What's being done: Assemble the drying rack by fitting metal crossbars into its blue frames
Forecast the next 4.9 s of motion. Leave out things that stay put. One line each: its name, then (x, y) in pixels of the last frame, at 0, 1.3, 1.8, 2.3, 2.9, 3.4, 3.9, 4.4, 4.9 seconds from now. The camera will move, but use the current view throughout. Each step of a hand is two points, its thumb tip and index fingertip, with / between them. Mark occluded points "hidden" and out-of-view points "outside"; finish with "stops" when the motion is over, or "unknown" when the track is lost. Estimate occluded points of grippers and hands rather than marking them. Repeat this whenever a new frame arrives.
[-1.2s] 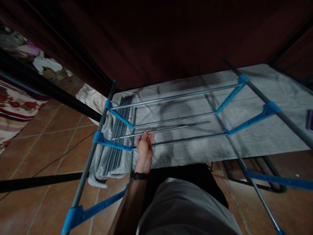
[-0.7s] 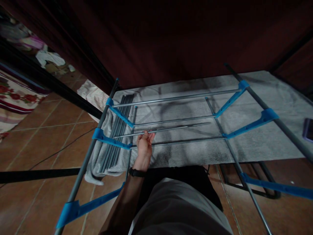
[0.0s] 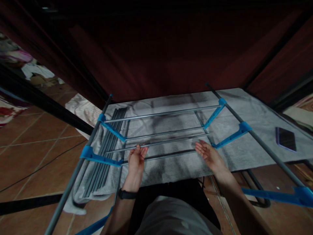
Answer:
left hand: (140, 146)/(137, 149) (131, 138)/(134, 140) (130, 139)/(132, 142) (130, 138)/(128, 142) (127, 140)/(129, 142) (125, 140)/(129, 142) (125, 139)/(129, 143) (126, 139)/(128, 141) (130, 138)/(129, 142)
right hand: (201, 145)/(202, 143) (197, 137)/(199, 134) (197, 137)/(198, 134) stops

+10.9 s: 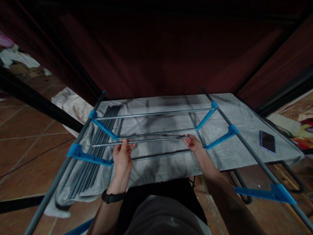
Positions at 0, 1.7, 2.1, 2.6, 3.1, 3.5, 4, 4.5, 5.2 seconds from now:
gray metal crossbar: (152, 140) (152, 141) (152, 140) (155, 143) stops
left hand: (127, 138)/(125, 141) (128, 141)/(126, 142) (129, 139)/(127, 143) (130, 146)/(129, 145) (134, 147)/(132, 145) (134, 147)/(132, 146) (135, 147)/(133, 144) stops

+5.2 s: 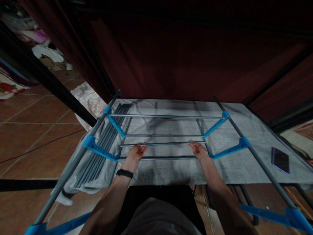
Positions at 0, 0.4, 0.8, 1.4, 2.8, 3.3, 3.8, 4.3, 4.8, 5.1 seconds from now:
gray metal crossbar: (163, 144) (163, 143) (163, 144) (163, 144) (153, 131) (165, 111) (202, 123) (211, 135) (200, 137) (179, 137)
left hand: (142, 146)/(140, 143) (142, 146)/(141, 143) (141, 146)/(141, 144) (142, 146)/(140, 144) (170, 135)/(163, 123) (176, 130)/(172, 116) (187, 136)/(190, 127) (183, 144)/(187, 139) (158, 146)/(162, 143) (142, 145)/(147, 140)
right hand: (193, 144)/(197, 143) (193, 142)/(196, 142) (191, 142)/(195, 142) (192, 142)/(195, 143) (180, 138)/(182, 140) (181, 143)/(181, 142) (194, 138)/(193, 137) (215, 138)/(219, 128) (218, 133)/(217, 129) (202, 133)/(201, 132)

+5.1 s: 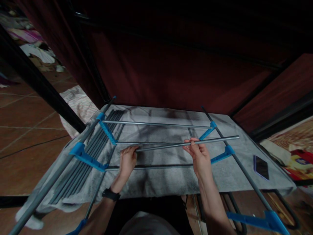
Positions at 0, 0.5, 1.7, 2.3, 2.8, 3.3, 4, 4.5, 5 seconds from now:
gray metal crossbar: (171, 146) (156, 150) (155, 150) stops
left hand: (133, 153)/(139, 148) (127, 154)/(129, 151) (130, 149)/(127, 149) (130, 149)/(124, 153) (124, 148)/(122, 151) (122, 148)/(120, 151) unknown
right hand: (192, 142)/(192, 140) (184, 150)/(186, 148) (183, 150)/(187, 151) (186, 152)/(187, 151) (186, 151)/(188, 151) (187, 150)/(189, 150) (188, 150)/(191, 150) (189, 151)/(191, 151) (187, 153)/(189, 151)

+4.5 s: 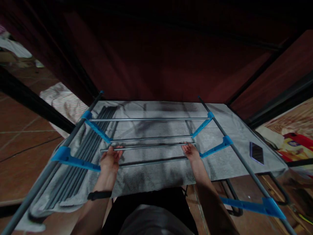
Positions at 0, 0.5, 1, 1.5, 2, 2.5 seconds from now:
left hand: (113, 148)/(113, 151) (120, 147)/(117, 148) (129, 147)/(126, 148) (132, 150)/(130, 148) (136, 148)/(135, 146) (135, 149)/(135, 147)
right hand: (187, 143)/(189, 143) (185, 145)/(187, 143) (180, 146)/(182, 143) (170, 147)/(172, 145) (166, 145)/(168, 145) (170, 143)/(171, 143)

